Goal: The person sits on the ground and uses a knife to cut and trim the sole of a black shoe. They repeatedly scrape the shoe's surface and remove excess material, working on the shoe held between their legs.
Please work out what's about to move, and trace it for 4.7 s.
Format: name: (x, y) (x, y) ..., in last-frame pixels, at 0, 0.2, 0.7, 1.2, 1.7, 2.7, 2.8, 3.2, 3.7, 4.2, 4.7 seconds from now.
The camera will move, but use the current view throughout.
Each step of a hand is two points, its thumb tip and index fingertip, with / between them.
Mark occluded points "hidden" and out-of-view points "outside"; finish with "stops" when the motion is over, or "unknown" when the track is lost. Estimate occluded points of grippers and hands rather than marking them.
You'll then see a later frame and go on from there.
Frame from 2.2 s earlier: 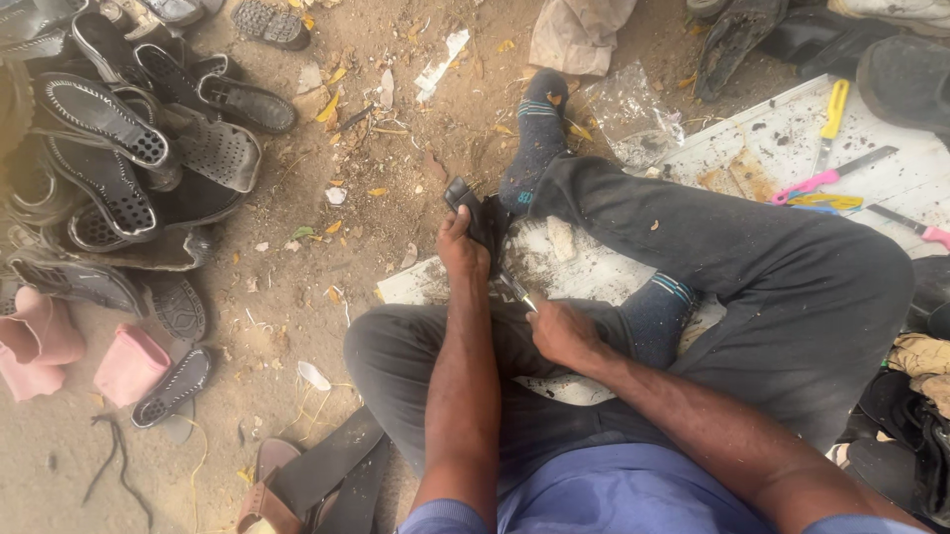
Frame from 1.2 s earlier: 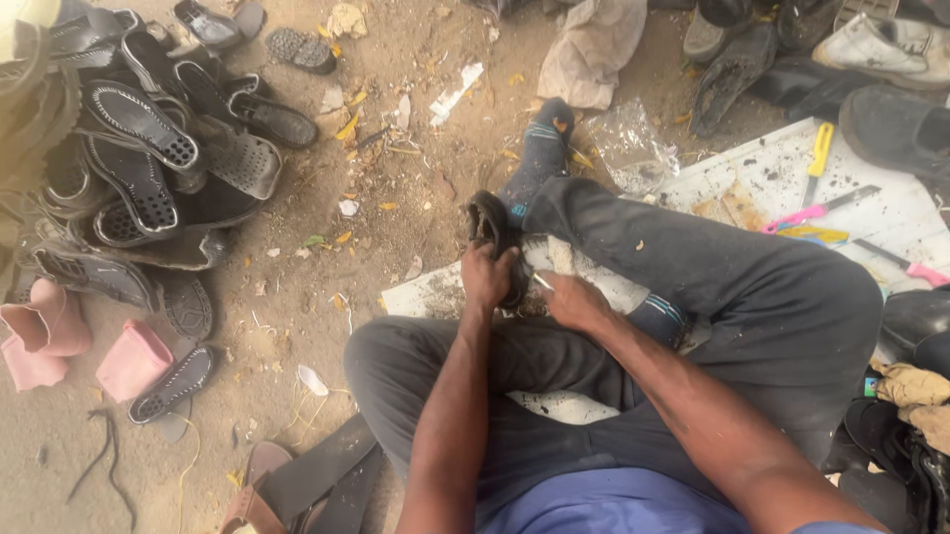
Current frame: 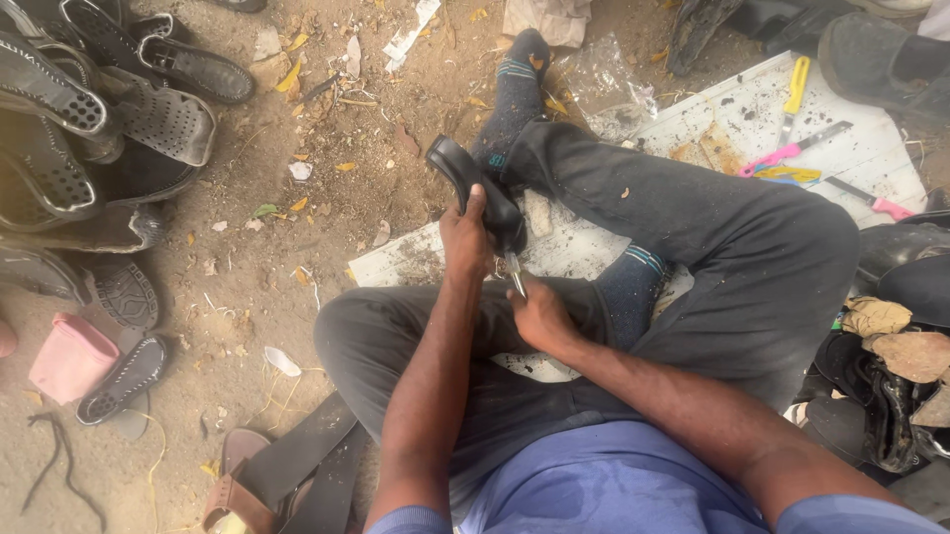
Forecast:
yellow-handled knife: (517, 277) (520, 278) (513, 272) (513, 258) (518, 228) (483, 217) (482, 217) (489, 226) (497, 228) (506, 239) (543, 240)
black shoe with thick sole: (478, 193) (480, 195) (482, 197) (498, 205) (490, 201) stops
black leather shoe upper: hidden hidden hidden (451, 212) (424, 209) (418, 222) (415, 220) (415, 235) (427, 246) (429, 247) (415, 231)
left hand: (476, 188)/(487, 192) (468, 186)/(479, 186) (459, 187)/(473, 183) (443, 205)/(418, 213) (480, 221)/(474, 223) (478, 229)/(469, 226) (477, 228)/(469, 225) (480, 228)/(472, 232) (483, 236)/(473, 243) (490, 255)/(486, 262) (427, 208)/(419, 206)
right hand: (511, 290)/(515, 286) (511, 294)/(508, 297) (502, 288)/(506, 277) (522, 285)/(527, 254) (529, 250)/(532, 224) (500, 231)/(498, 216) (499, 232)/(499, 222) (511, 248)/(510, 234) (518, 245)/(517, 239) (528, 264)/(528, 262) (559, 253)/(557, 252)

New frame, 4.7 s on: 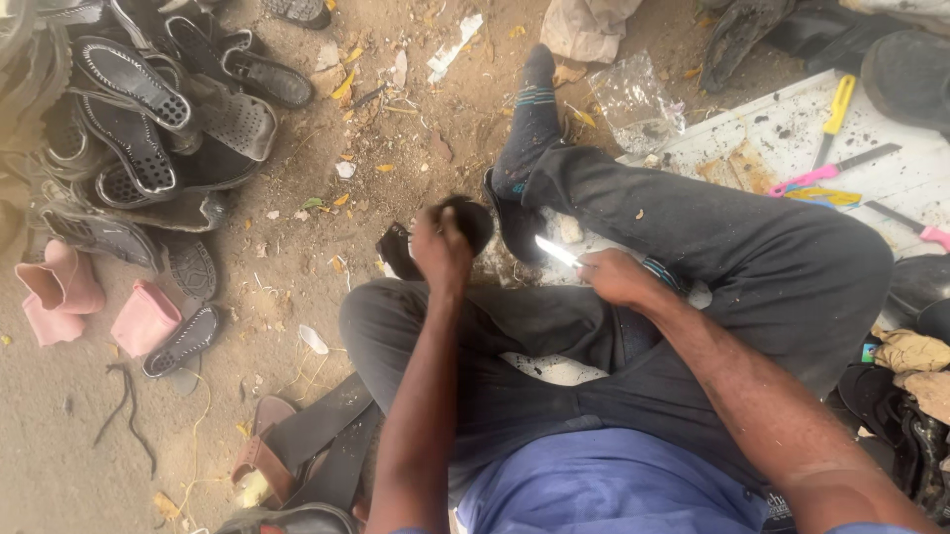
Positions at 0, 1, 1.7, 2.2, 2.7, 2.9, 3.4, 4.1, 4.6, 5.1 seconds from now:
yellow-handled knife: (566, 257) (555, 249) (560, 234) (563, 233) (569, 219) (649, 112) (599, 113) (525, 114) (746, 74) hidden
black shoe with thick sole: (515, 223) (515, 223) (519, 214) outside hidden hidden hidden hidden hidden hidden
black leather shoe upper: (439, 234) (740, 216) hidden hidden hidden hidden hidden hidden hidden hidden
beige cloth bag: (588, 28) (588, 28) (588, 28) (588, 28) (588, 28) (588, 28) outside (476, 159) (631, 124) hidden
small black shoe: hidden hidden hidden hidden hidden hidden hidden hidden (472, 254) (507, 239)
left hand: (452, 214)/(446, 211) (730, 232)/(733, 188) (500, 219)/(513, 233) (165, 95)/(215, 86) (482, 179)/(486, 199) (479, 162)/(489, 193) (506, 151)/(504, 183) (448, 135)/(445, 114) (429, 160)/(420, 129) (481, 232)/(482, 224)
right hand: (580, 272)/(579, 270) (573, 270)/(569, 256) (577, 256)/(574, 239) (574, 252)/(573, 230) (577, 242)/(579, 229) (616, 158)/(630, 164) outside (499, 156)/(514, 162) (679, 106)/(685, 102) (807, 153)/(821, 143)

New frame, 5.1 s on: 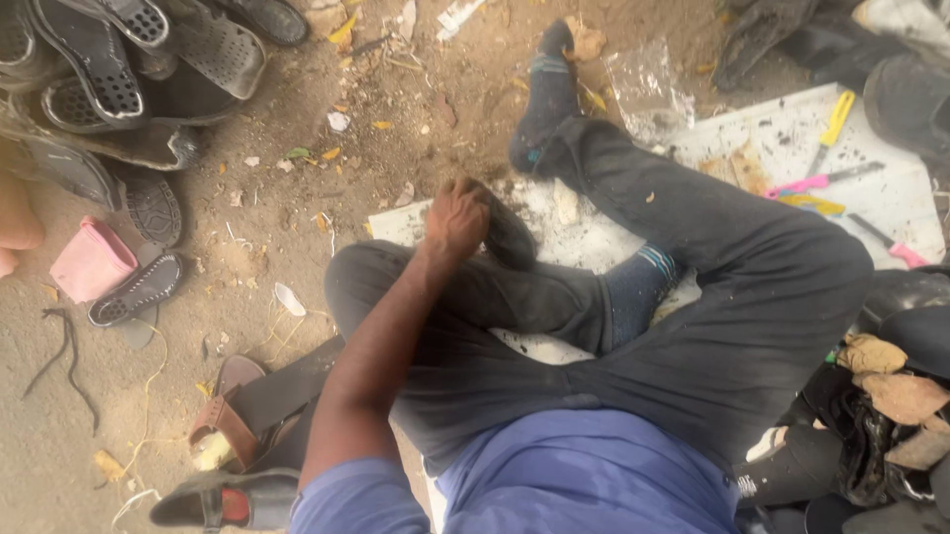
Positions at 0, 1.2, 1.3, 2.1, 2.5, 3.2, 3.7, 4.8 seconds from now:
yellow-handled knife: hidden (624, 322) (609, 306) (518, 229) (495, 213) (509, 223) (508, 228) (519, 250)
small black shoe: (502, 230) (518, 209) (511, 210) (507, 210) (509, 209) (504, 197) stops
left hand: (479, 220)/(479, 213) (500, 233)/(494, 232) (497, 233)/(492, 232) (493, 232)/(487, 234) (497, 232)/(490, 228) (487, 223)/(482, 219) (486, 219)/(483, 216) (484, 217)/(479, 210)
right hand: (798, 174)/(811, 166) (611, 352)/(615, 365) (603, 333)/(609, 348) (528, 252)/(531, 240) (509, 243)/(516, 219) (514, 247)/(517, 234) (511, 249)/(519, 237) (530, 275)/(540, 257)

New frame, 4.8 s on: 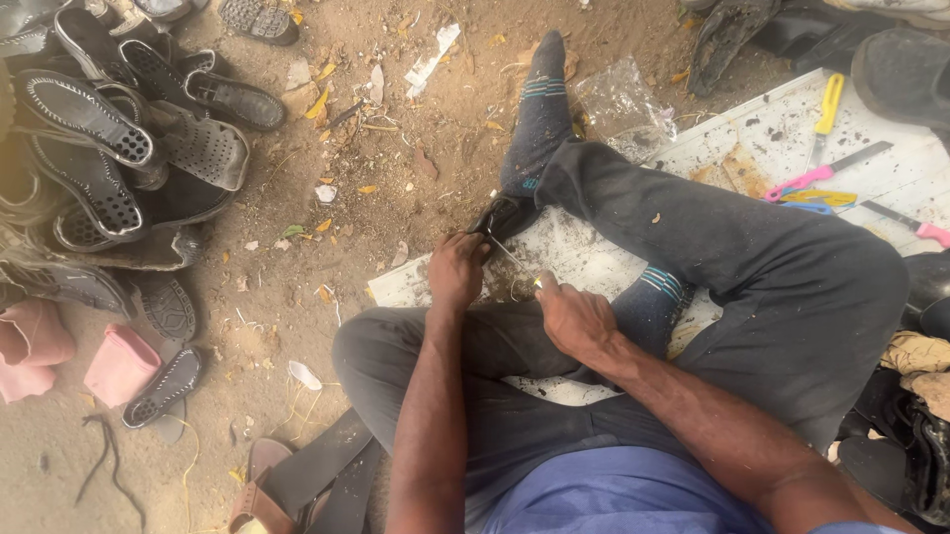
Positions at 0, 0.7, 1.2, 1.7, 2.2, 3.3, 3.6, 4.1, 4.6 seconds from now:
yellow-handled knife: (524, 270) (518, 262) (519, 270) (510, 269) (504, 279) (513, 311) (516, 285) (520, 284) (501, 299)
small black shoe: (500, 221) (501, 221) (503, 224) (505, 224) (513, 220) (524, 239) (511, 224) (506, 253) (506, 253)
left hand: (485, 243)/(480, 236) (486, 252)/(488, 250) (494, 248)/(493, 245) (494, 255)/(492, 249) (500, 251)/(502, 251) (498, 258)/(505, 258) (489, 254)/(496, 251) (490, 244)/(496, 229) (454, 249)/(466, 247)
right hand: (539, 293)/(547, 274) (534, 276)/(540, 274) (525, 279)/(533, 285) (512, 280)/(516, 292) (506, 290)/(504, 294) (506, 314)/(505, 325) (514, 308)/(512, 313) (535, 316)/(526, 309) (511, 319)/(509, 312)

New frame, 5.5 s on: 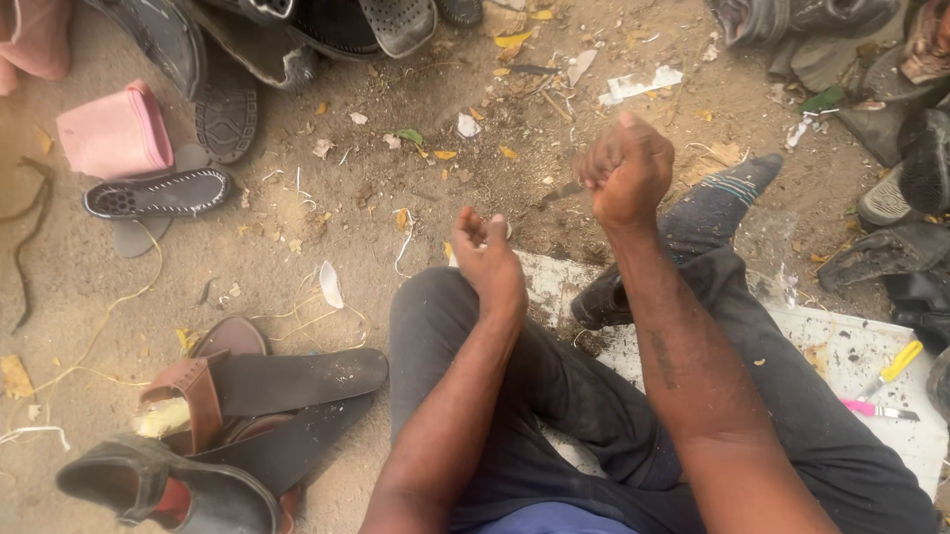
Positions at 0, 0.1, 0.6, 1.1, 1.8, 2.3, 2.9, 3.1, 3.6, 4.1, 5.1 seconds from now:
yellow-handled knife: (572, 187) (547, 196) (550, 211) (636, 250) (728, 375) (741, 408) (717, 378) (725, 383) (691, 381) (674, 362) (622, 344)
small black shoe: (601, 301) (601, 301) (601, 301) (601, 301) (637, 294) (647, 295) (635, 268) (639, 257) (633, 265) (638, 279) (635, 283)
left hand: (499, 221)/(475, 212) (484, 215)/(458, 203) (502, 220)/(489, 205) (571, 265)/(573, 262) (613, 349)/(599, 339) (671, 353)/(667, 347) (689, 330)/(689, 324) (685, 328)/(683, 324) (677, 307)/(672, 298) (673, 305)/(672, 298) (665, 288)/(665, 286)
right hand: (629, 123)/(619, 168) (590, 133)/(587, 173) (591, 141)/(590, 180) (696, 218)/(664, 237) (723, 404)/(705, 390) (732, 436)/(716, 418) (712, 406)/(698, 397) (716, 414)/(702, 401) (690, 404)/(678, 410) (677, 352)/(657, 352) (629, 331)/(613, 339)

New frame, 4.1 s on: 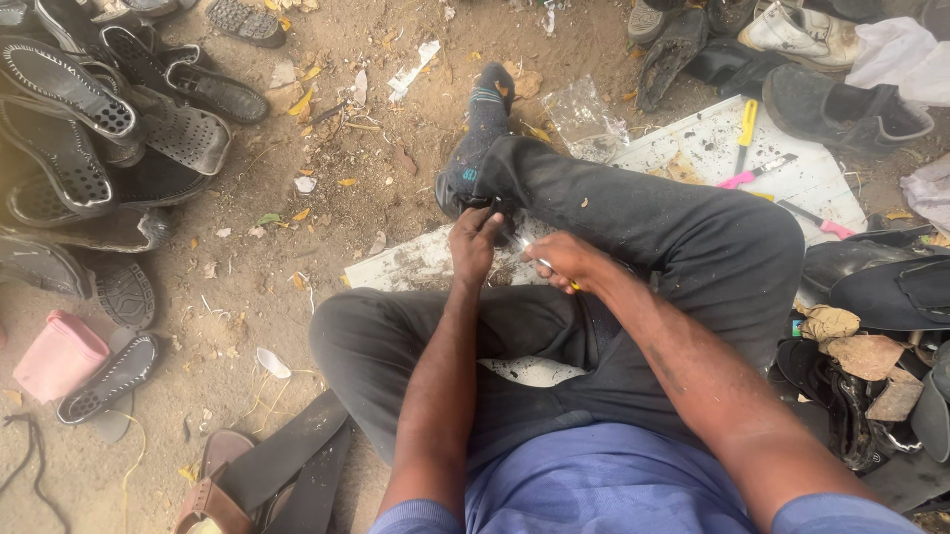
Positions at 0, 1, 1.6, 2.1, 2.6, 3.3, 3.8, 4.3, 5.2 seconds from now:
yellow-handled knife: (537, 258) (496, 272) (486, 274) (514, 264) (527, 231) (506, 243) (496, 252) (497, 282) (520, 259)
left hand: (500, 215)/(500, 210) (487, 206)/(491, 204) (468, 194)/(477, 189) (490, 228)/(492, 225) (485, 216)/(476, 214) (477, 207)/(469, 206) (471, 204)/(469, 204) (485, 232)/(457, 199) (472, 206)/(458, 196)
right hand: (530, 249)/(523, 259) (493, 258)/(487, 272) (486, 265)/(475, 276) (521, 273)/(522, 292) (535, 238)/(542, 242) (504, 251)/(510, 254) (495, 264)/(500, 265) (505, 295)/(513, 298) (526, 270)/(533, 272)

